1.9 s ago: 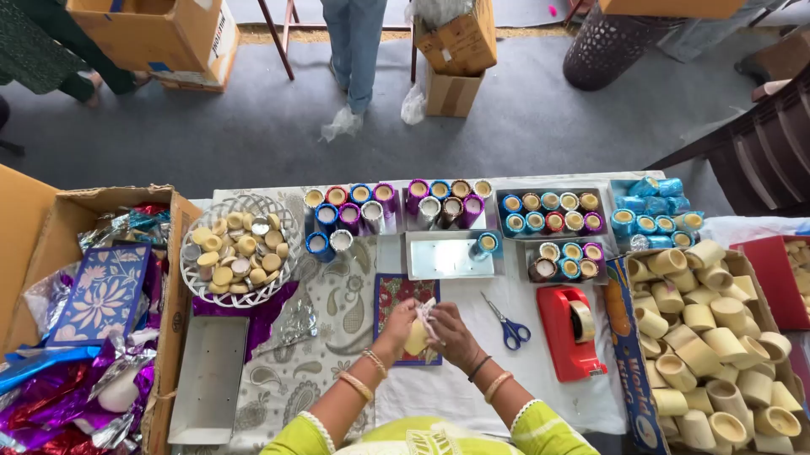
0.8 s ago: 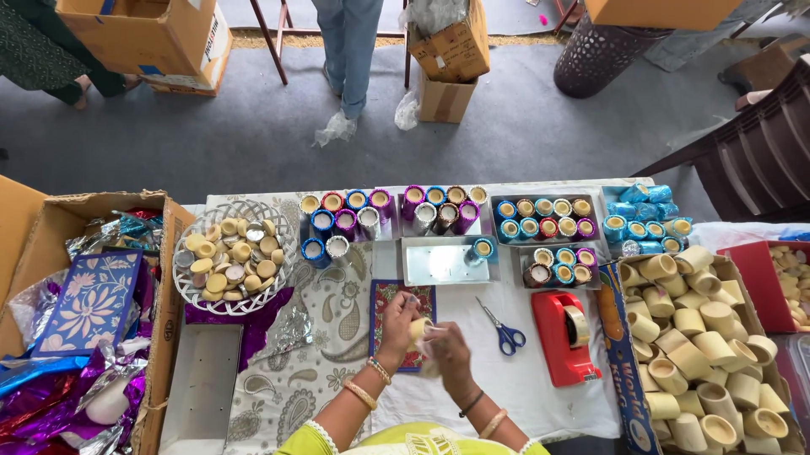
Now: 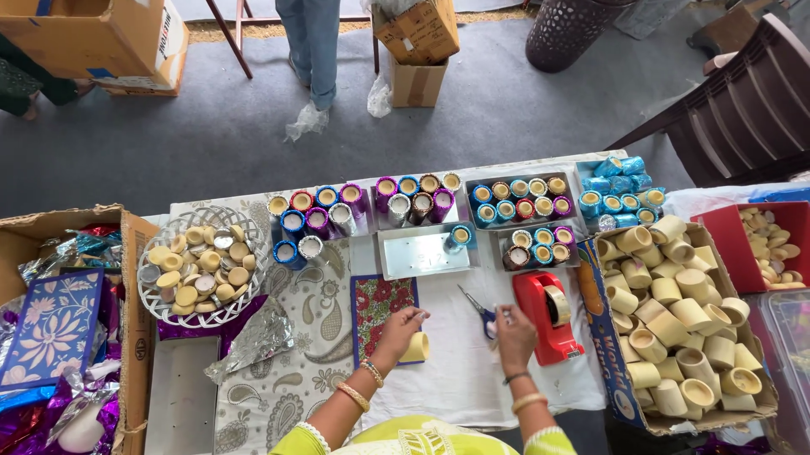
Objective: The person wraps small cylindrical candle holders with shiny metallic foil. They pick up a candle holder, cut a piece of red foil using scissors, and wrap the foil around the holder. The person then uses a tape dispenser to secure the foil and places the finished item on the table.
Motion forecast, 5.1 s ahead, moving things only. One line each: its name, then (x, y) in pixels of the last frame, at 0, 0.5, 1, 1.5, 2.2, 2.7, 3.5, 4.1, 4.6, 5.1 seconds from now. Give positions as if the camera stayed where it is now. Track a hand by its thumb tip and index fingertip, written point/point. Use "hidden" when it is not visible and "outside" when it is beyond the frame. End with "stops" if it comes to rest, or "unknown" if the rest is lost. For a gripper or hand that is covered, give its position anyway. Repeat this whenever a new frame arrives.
cream cylindrical candle holder: (414, 348) (406, 344) (403, 345) (406, 329) (414, 307) (426, 329) (415, 327) (384, 309) stops
pale pink cloth: (495, 331) (497, 337) (501, 332) (505, 330) (421, 332) (430, 366) (470, 369) (501, 313) (500, 308) (516, 315)
left hand: (422, 315)/(428, 315) (409, 313)/(417, 318) (406, 315)/(414, 320) (402, 309)/(415, 307) (417, 314)/(414, 310) (438, 344)/(426, 319) (421, 344)/(418, 302) (393, 325)/(372, 288) (373, 335)/(359, 308) (254, 288)/(247, 278)
right hand: (498, 309)/(502, 308) (492, 310)/(493, 301) (492, 300)/(504, 302) (504, 300)/(518, 297) (429, 290)/(416, 280) (440, 313)/(426, 317) (449, 336)/(446, 335) (501, 319)/(506, 298) (498, 315)/(499, 296) (515, 306)/(528, 300)

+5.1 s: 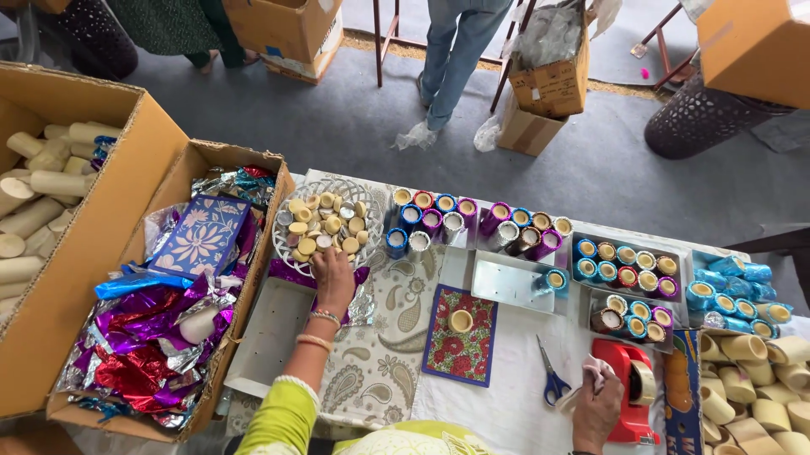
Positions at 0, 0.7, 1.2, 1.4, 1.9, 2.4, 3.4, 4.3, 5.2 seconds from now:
pale pink cloth: (585, 380) (498, 364) (429, 346) (436, 353) (457, 350) (454, 374) (581, 388) (574, 350) hidden
small round cream lid: hidden hidden (421, 329) hidden hidden hidden (510, 348) (512, 326) (518, 328)
left hand: (349, 265)/(346, 255) (351, 249)/(344, 250) (422, 315)/(421, 320) (435, 323)/(441, 331) (452, 328)/(463, 321) (461, 350)/(460, 338) (517, 347)/(521, 339) (351, 347)/(340, 325) (244, 254)/(245, 247)
right hand: (586, 370)/(601, 371) (505, 347)/(509, 337) (429, 350)/(429, 335) (429, 362)/(428, 345) (451, 361)/(455, 339) (456, 348)/(449, 339) (584, 381)/(604, 373) (510, 324)/(515, 314) (413, 339)/(399, 314)

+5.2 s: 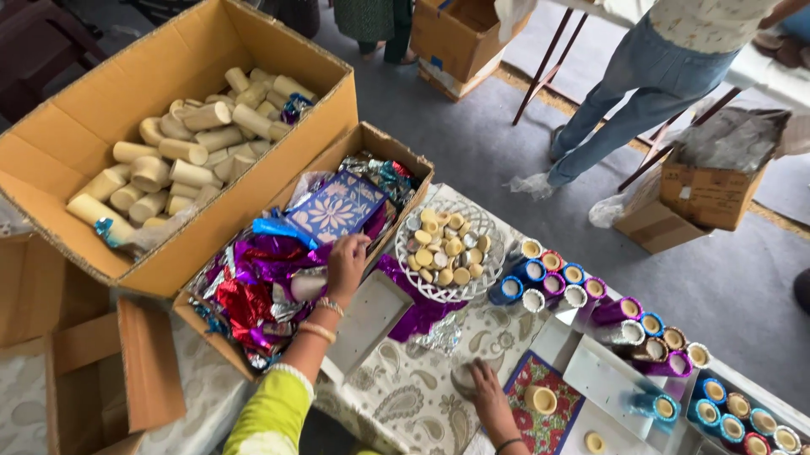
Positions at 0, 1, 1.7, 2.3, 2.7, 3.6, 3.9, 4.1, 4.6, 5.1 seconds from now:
red and silver foil sheet: hidden hidden hidden hidden hidden (391, 245) (394, 258) (394, 267) (401, 275) (452, 299)
blue floral board: (337, 209) (337, 209) (322, 206) (319, 207) (335, 208) stops
left hand: (363, 246)/(367, 241) (386, 179)/(388, 179) (386, 207)/(388, 204) (358, 202)/(356, 197) (372, 243)/(368, 238) (389, 273)/(368, 229) (382, 277)/(378, 233) (383, 272)/(372, 228) (372, 284)/(373, 240) (374, 285)/(368, 249)
right hand: (473, 394)/(470, 363) (465, 394)/(458, 380) (463, 402)/(460, 376) (468, 405)/(465, 370) (455, 374)/(457, 367) (406, 254)/(411, 249) (405, 284)/(400, 275) (409, 297)/(404, 289) (430, 320)/(423, 310) (513, 329)/(512, 322)

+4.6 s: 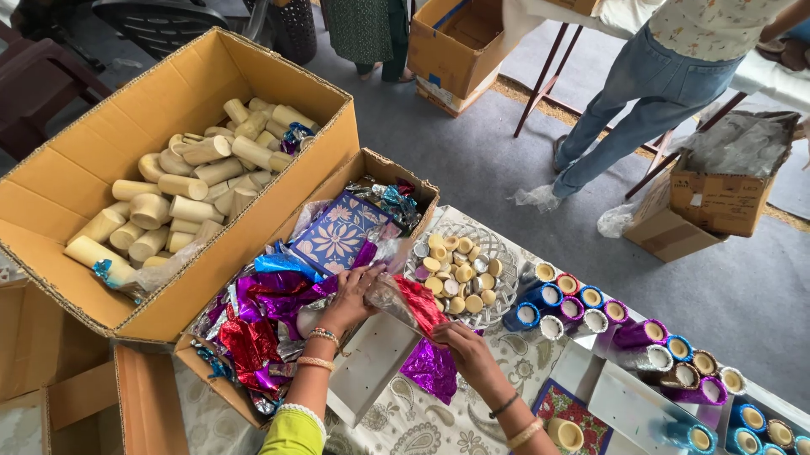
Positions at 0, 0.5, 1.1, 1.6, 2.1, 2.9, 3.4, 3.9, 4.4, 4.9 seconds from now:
red and silver foil sheet: (411, 303) (464, 325) (513, 410) (547, 425) (556, 434) (541, 442) (532, 444) (520, 438) outside outside
left hand: (380, 311)/(380, 267) (383, 311)/(374, 275) (478, 386)/(473, 357) (507, 394)/(503, 388) (500, 426)/(501, 409) outside outside/(478, 445) (497, 410)/(501, 403) (489, 400)/(497, 401) (495, 409)/(505, 410)
right hand: (443, 349)/(436, 339) (529, 353)/(528, 346) (581, 405)/(579, 397) outside/(579, 451) outside/(609, 450) outside outside outside/(575, 448) outside outside/(585, 454)

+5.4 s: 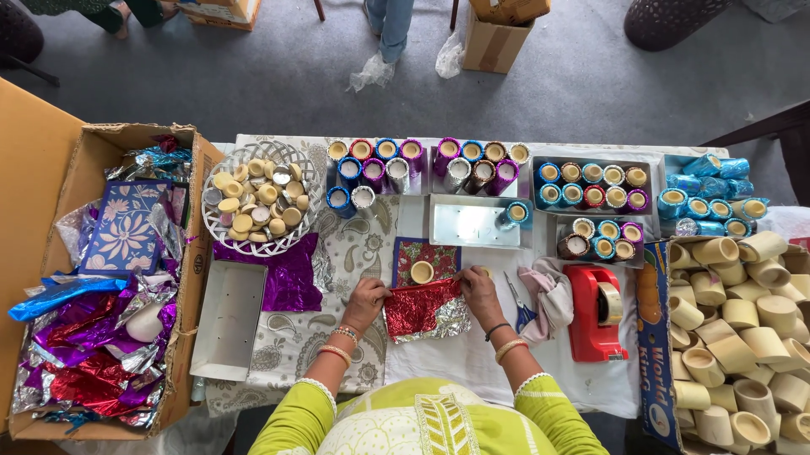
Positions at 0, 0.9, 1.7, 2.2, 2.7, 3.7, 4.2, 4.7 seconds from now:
red and silver foil sheet: (425, 311) (429, 313) (426, 310) (427, 312) (426, 312) (418, 307) (410, 297) (406, 287)
left hand: (383, 296)/(388, 294) (404, 317)/(416, 295) (409, 323)/(420, 300) (410, 329)/(415, 300) (404, 317)/(398, 300) (441, 278)/(426, 272) (429, 271)/(423, 265) (421, 258)/(420, 255)
right hand: (462, 282)/(458, 277) (453, 290)/(456, 279) (435, 312)/(424, 291) (442, 305)/(444, 284) (446, 294)/(452, 285) (451, 270)/(448, 267) (521, 314)/(522, 305) (521, 323)/(523, 304)

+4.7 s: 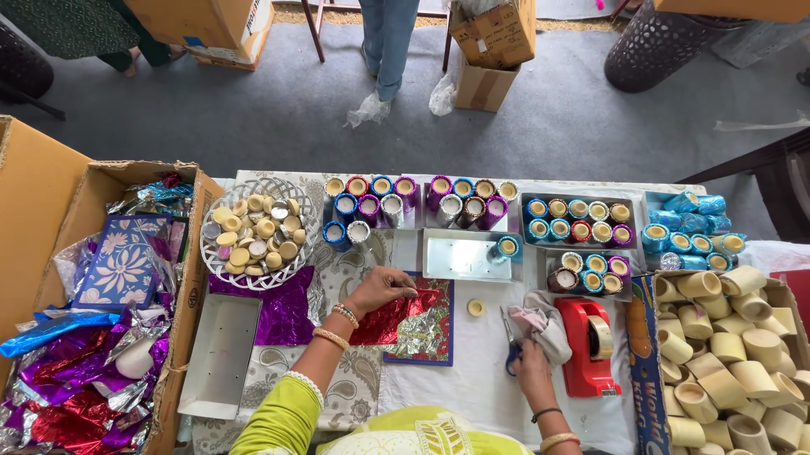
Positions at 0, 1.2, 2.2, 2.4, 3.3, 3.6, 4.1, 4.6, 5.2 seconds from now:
red and silver foil sheet: (400, 324) (398, 319) (394, 326) (393, 326) (402, 326) (405, 327) (412, 321) (418, 325) (421, 310)
blue-handled scissors: (511, 343) (471, 342) (470, 324) (468, 324) (459, 322) stops
left hand: (415, 294)/(414, 290) (414, 287)/(416, 284) (419, 307)/(422, 298) (420, 307)/(424, 299) (428, 313)/(421, 303) (433, 316)/(426, 302) (421, 312)/(413, 298) (429, 320)/(423, 306) (412, 300)/(418, 254)
right hand: (516, 359)/(518, 340) (494, 349)/(466, 345) (485, 339)/(469, 326) (482, 340)/(469, 328) (474, 341)/(462, 331) (474, 338)/(459, 331) (474, 342)/(464, 329) (466, 340)/(455, 325) (476, 343)/(456, 332)

